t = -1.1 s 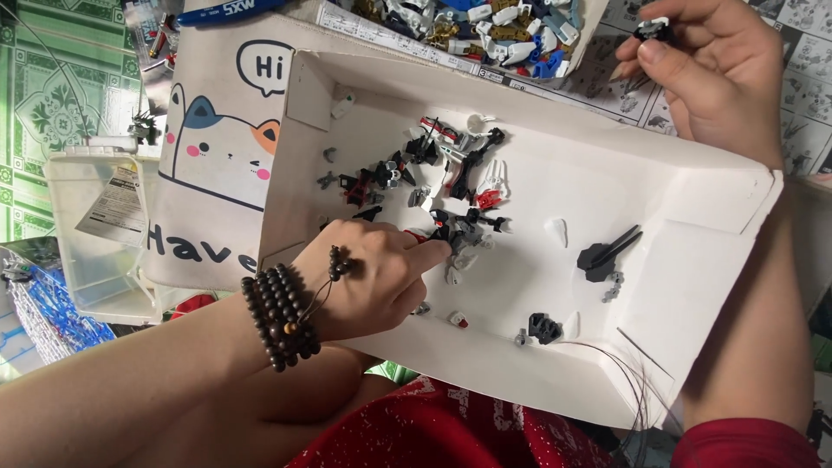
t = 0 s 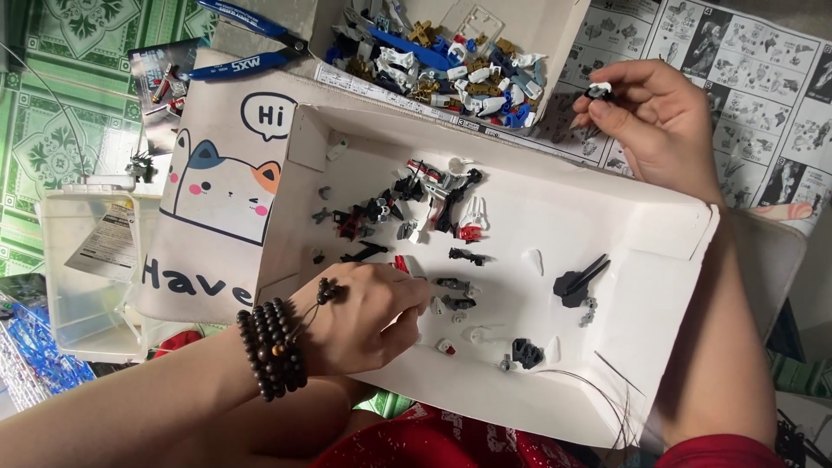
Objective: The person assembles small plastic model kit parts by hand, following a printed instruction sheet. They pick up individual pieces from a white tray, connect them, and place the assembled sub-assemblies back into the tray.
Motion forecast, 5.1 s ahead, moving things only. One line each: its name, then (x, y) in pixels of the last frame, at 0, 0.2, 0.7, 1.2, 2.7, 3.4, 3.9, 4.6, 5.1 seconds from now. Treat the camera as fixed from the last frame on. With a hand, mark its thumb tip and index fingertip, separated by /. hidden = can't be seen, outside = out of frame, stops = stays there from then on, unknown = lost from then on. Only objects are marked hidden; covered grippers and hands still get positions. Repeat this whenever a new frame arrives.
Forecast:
small black and white model sub-assembly: (598, 91) (604, 89) (566, 261) outside outside outside outside outside outside
tiny grey model part: hidden (417, 315) (402, 349) (471, 462) hidden hidden outside hidden hidden
left hand: (407, 317)/(422, 296) (408, 336)/(427, 329) (385, 342)/(410, 360) outside/(460, 445) outside outside outside outside outside
right hand: (593, 112)/(596, 79) (602, 109)/(601, 75) (580, 293)/(557, 252) (528, 456)/(537, 436) outside (562, 463)/outside (547, 453)/(556, 457) outside outside

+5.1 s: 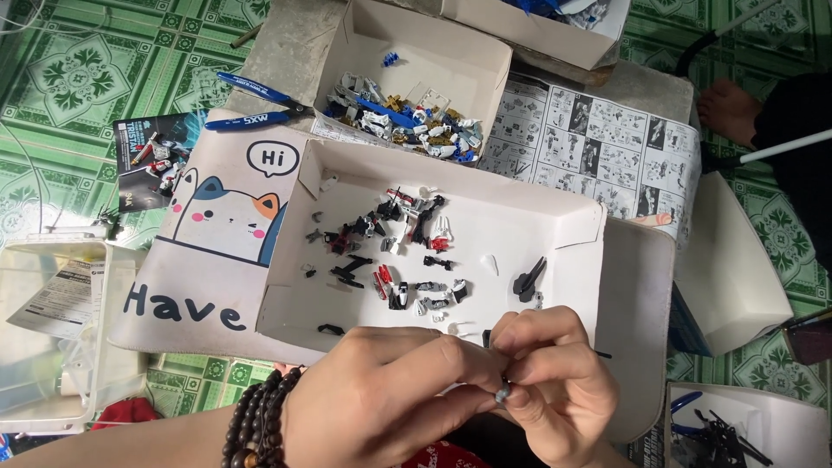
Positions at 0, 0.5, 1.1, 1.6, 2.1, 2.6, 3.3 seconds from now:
small black and white model sub-assembly: (503, 390) (496, 390) (493, 405) (495, 410) (500, 381) (489, 374) hidden
left hand: (478, 406)/(481, 386) (468, 413)/(482, 397) (482, 417)/(464, 418) (477, 436)/(462, 429) (467, 402)/(478, 311) (466, 399)/(491, 300) (439, 372)/(478, 311)
right hand: (508, 388)/(517, 377) (493, 393)/(515, 390) (483, 402)/(523, 396) (499, 414)/(538, 410) (494, 383)/(504, 387) (485, 371)/(491, 372) (460, 355)/(459, 344)

